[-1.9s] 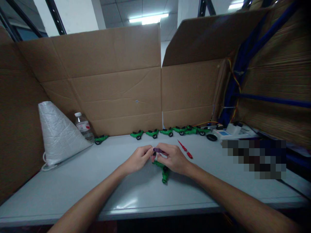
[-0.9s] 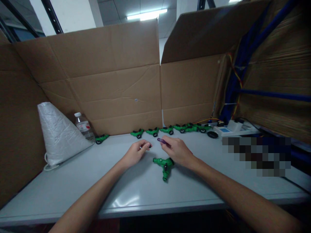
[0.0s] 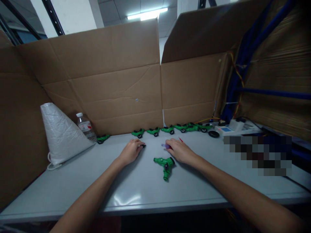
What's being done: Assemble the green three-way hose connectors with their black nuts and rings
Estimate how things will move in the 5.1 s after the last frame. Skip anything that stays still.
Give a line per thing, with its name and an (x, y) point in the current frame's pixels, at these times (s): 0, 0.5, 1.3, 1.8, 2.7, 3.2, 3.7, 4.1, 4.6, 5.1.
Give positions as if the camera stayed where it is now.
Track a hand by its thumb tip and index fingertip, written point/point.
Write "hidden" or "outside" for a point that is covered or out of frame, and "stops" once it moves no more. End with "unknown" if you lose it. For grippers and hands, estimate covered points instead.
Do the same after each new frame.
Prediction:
green three-way hose connector: (166, 166) (166, 166) (157, 160) (154, 165) (155, 166) (155, 166) (158, 163) stops
purple-handled screwdriver: (167, 146) (166, 147) (167, 143) (172, 138) (162, 144) (161, 145) stops
black valve knob: (144, 146) (153, 152) (152, 152) (151, 151) hidden hidden hidden hidden hidden hidden
black valve knob: (166, 166) (166, 166) hidden hidden (160, 160) (160, 160) hidden hidden hidden hidden
left hand: (142, 146)/(146, 145) (152, 152)/(155, 149) (161, 172)/(162, 157) (160, 168)/(158, 150) (162, 165)/(159, 160) (163, 164)/(158, 160) (164, 165)/(165, 163) (164, 167)/(166, 163) (165, 167)/(165, 164) (163, 164)/(163, 160)
right hand: (168, 149)/(168, 150) (166, 152)/(166, 151) (164, 145)/(167, 147) (169, 132)/(170, 133) (160, 145)/(161, 141) (157, 144)/(162, 144) (160, 142)/(159, 140) (160, 140)/(157, 149) (159, 141)/(157, 149) (156, 146)/(157, 149)

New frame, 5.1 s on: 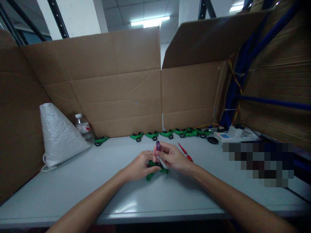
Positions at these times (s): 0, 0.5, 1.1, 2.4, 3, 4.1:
purple-handled screwdriver: (158, 150) (158, 150) (157, 153) (157, 150) (157, 150) (158, 142)
black valve knob: hidden (158, 164) (158, 164) (156, 162) (157, 162) (154, 159)
left hand: (162, 170)/(162, 166) (160, 168)/(157, 165) (160, 169)/(156, 165) (160, 165)/(155, 163) (160, 168)/(154, 163) (158, 164)/(154, 160)
right hand: (155, 151)/(156, 154) (158, 150)/(153, 138) (154, 145)/(152, 145) (155, 145)/(154, 144) (153, 143)/(154, 143) (156, 141)/(155, 138)

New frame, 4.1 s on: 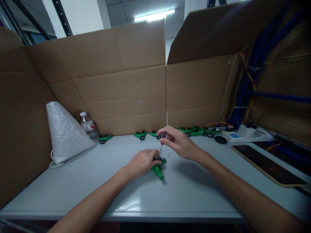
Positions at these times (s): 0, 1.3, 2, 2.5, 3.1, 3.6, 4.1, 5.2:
purple-handled screwdriver: (163, 141) (158, 147) (165, 149) (165, 149) (167, 149) (166, 148) hidden (181, 166)
black valve knob: (158, 158) (154, 148) (156, 147) (156, 147) (157, 147) (156, 148) (147, 146) hidden
left hand: (162, 163)/(158, 159) (156, 152)/(157, 148) (158, 151)/(158, 147) (158, 150)/(155, 154) (156, 151)/(158, 143) (156, 148)/(156, 154) (149, 148)/(149, 146) (164, 180)/(164, 159)
right hand: (161, 140)/(159, 137) (158, 147)/(161, 152) (160, 150)/(162, 153) (161, 154)/(154, 152) (160, 148)/(161, 153) (158, 151)/(161, 154) (170, 146)/(170, 151) (174, 146)/(176, 145)

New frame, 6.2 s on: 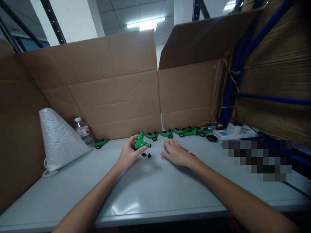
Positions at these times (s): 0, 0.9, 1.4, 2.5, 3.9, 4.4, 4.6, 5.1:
green three-way hose connector: (140, 142) (140, 143) (142, 143) (142, 145) (147, 152) (146, 149) (146, 150) (143, 146)
left hand: (147, 147)/(142, 138) (147, 146)/(143, 139) (148, 148)/(144, 140) (148, 148)/(140, 139) (150, 151)/(149, 148) (149, 154)/(149, 147) (149, 152)/(148, 147) (145, 142)/(143, 138)
right hand: (163, 153)/(166, 150) (158, 160)/(157, 159) (158, 158)/(160, 156) (156, 159)/(155, 160) (155, 148)/(157, 150) (156, 144)/(160, 151) (160, 144)/(161, 150) (159, 147)/(155, 144)

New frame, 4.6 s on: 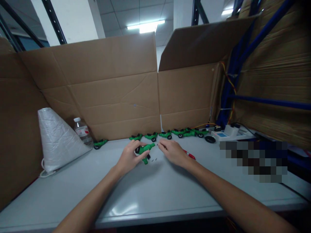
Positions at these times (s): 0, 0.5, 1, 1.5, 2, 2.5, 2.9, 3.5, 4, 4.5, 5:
green three-way hose connector: (145, 151) (142, 147) (142, 146) (144, 147) (147, 152) (139, 144) (137, 142) (138, 142) (140, 144) stops
red screwdriver: (189, 155) (189, 155) (189, 155) (189, 155) (189, 155) (189, 155) (189, 155) (189, 155) (189, 155) (189, 155) (177, 152)
left hand: (148, 152)/(147, 147) (144, 142)/(142, 139) (150, 151)/(144, 147) (148, 153)/(145, 145) (146, 155)/(150, 150) (147, 148)/(143, 143) (144, 144)/(140, 141) (144, 143)/(141, 142) (145, 145)/(142, 142) (146, 147)/(140, 144) (148, 147)/(143, 145)
right hand: (158, 145)/(160, 150) (157, 147)/(154, 145) (155, 148)/(155, 149) (155, 145)/(158, 153) (155, 145)/(161, 152) (160, 148)/(161, 150) (162, 151)/(162, 152) (166, 149)/(164, 151) (162, 143)/(161, 145) (150, 158)/(152, 157) (166, 141)/(165, 142)

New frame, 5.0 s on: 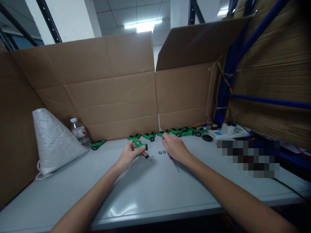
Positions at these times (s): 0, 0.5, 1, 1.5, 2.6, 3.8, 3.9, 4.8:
green three-way hose connector: (138, 146) (136, 148) (136, 147) (137, 145) (139, 150) (142, 151) (137, 148) (137, 151)
red screwdriver: (174, 150) (163, 149) (153, 147) (153, 144) (153, 150) (158, 155) (161, 152) (160, 141)
white washer ring: hidden (142, 145) (143, 145) (144, 143) hidden (152, 155) (155, 151) (153, 157)
left hand: (146, 147)/(142, 145) (139, 141)/(141, 140) (140, 143)/(140, 143) (142, 145)/(139, 141) (145, 148)/(142, 147) (150, 157)/(144, 149) (145, 151)/(138, 144) (140, 142)/(142, 149)
right hand: (164, 140)/(163, 141) (169, 142)/(169, 140) (153, 149)/(150, 149) (154, 146)/(154, 148) (156, 151)/(153, 155) (154, 156)/(161, 161) (156, 152)/(163, 157) (159, 142)/(160, 144)

